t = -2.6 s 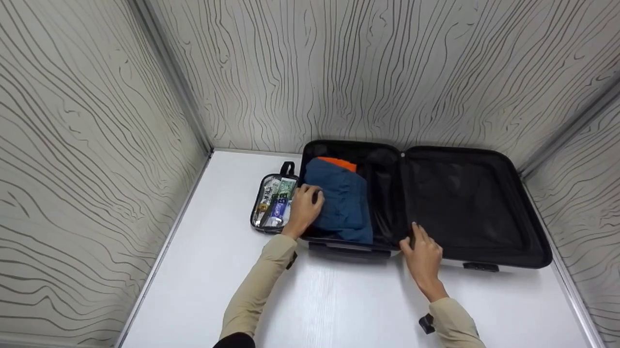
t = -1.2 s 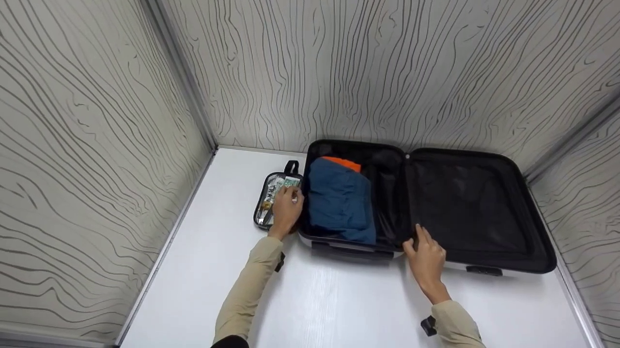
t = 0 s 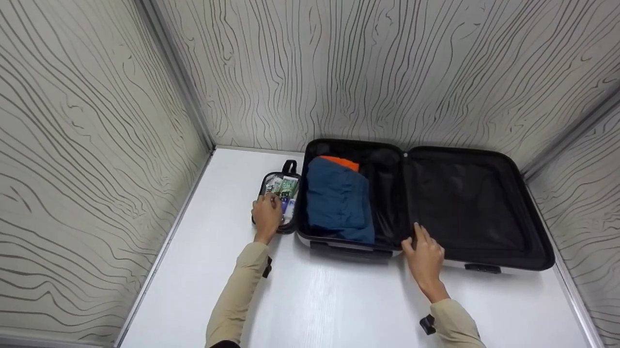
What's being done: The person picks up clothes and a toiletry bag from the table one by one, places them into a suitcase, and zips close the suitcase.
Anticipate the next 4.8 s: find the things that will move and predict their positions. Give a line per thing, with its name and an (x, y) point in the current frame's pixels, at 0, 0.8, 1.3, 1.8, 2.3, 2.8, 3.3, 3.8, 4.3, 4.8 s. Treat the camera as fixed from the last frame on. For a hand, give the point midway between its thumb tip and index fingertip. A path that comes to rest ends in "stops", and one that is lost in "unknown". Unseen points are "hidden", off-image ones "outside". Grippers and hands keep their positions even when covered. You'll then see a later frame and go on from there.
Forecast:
left hand: (284, 206) (274, 213) (272, 219) (273, 220) (272, 225) (270, 223) (269, 220) (269, 221) (268, 216) (268, 214)

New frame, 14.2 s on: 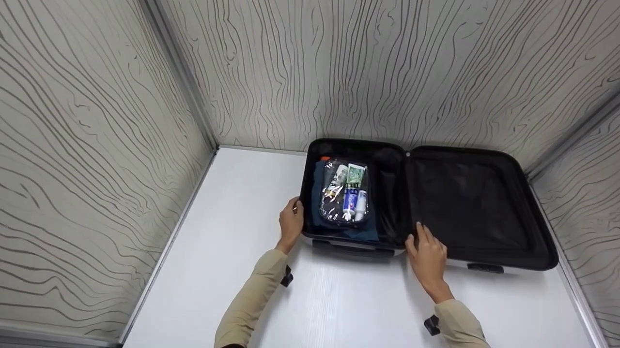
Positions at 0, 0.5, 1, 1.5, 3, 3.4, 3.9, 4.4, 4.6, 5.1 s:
white hard-shell suitcase with black lining: (416, 204) (416, 204) (416, 204) (417, 203) (419, 200) (423, 196) (427, 189) (427, 181) (424, 178) (417, 174)
right hand: (421, 237) (430, 236) (472, 242) (502, 255) (511, 266) (516, 260) (519, 243) (503, 230) (490, 223) (466, 217)

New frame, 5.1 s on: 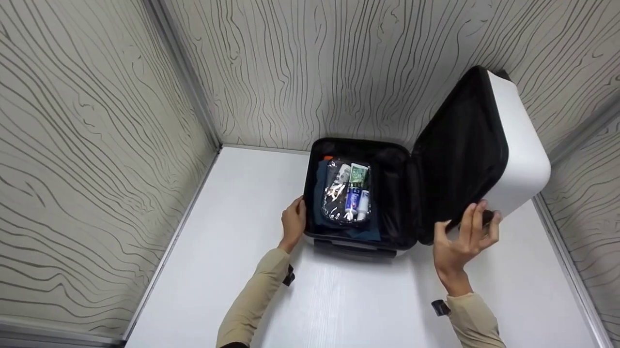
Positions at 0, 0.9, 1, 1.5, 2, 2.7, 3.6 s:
white hard-shell suitcase with black lining: (419, 174) (409, 174) (408, 174) (400, 174) (390, 174) (385, 173) (374, 174)
right hand: (470, 218) (446, 218) (445, 218) (430, 221) (419, 221) (407, 225) (389, 224)

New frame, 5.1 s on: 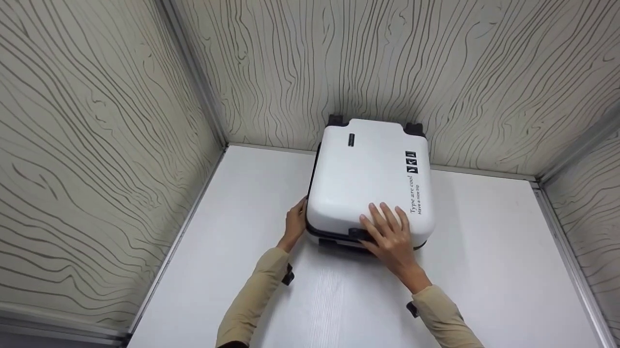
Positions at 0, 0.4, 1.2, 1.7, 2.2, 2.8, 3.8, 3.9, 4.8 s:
left hand: (316, 206) (315, 205) (326, 191) stops

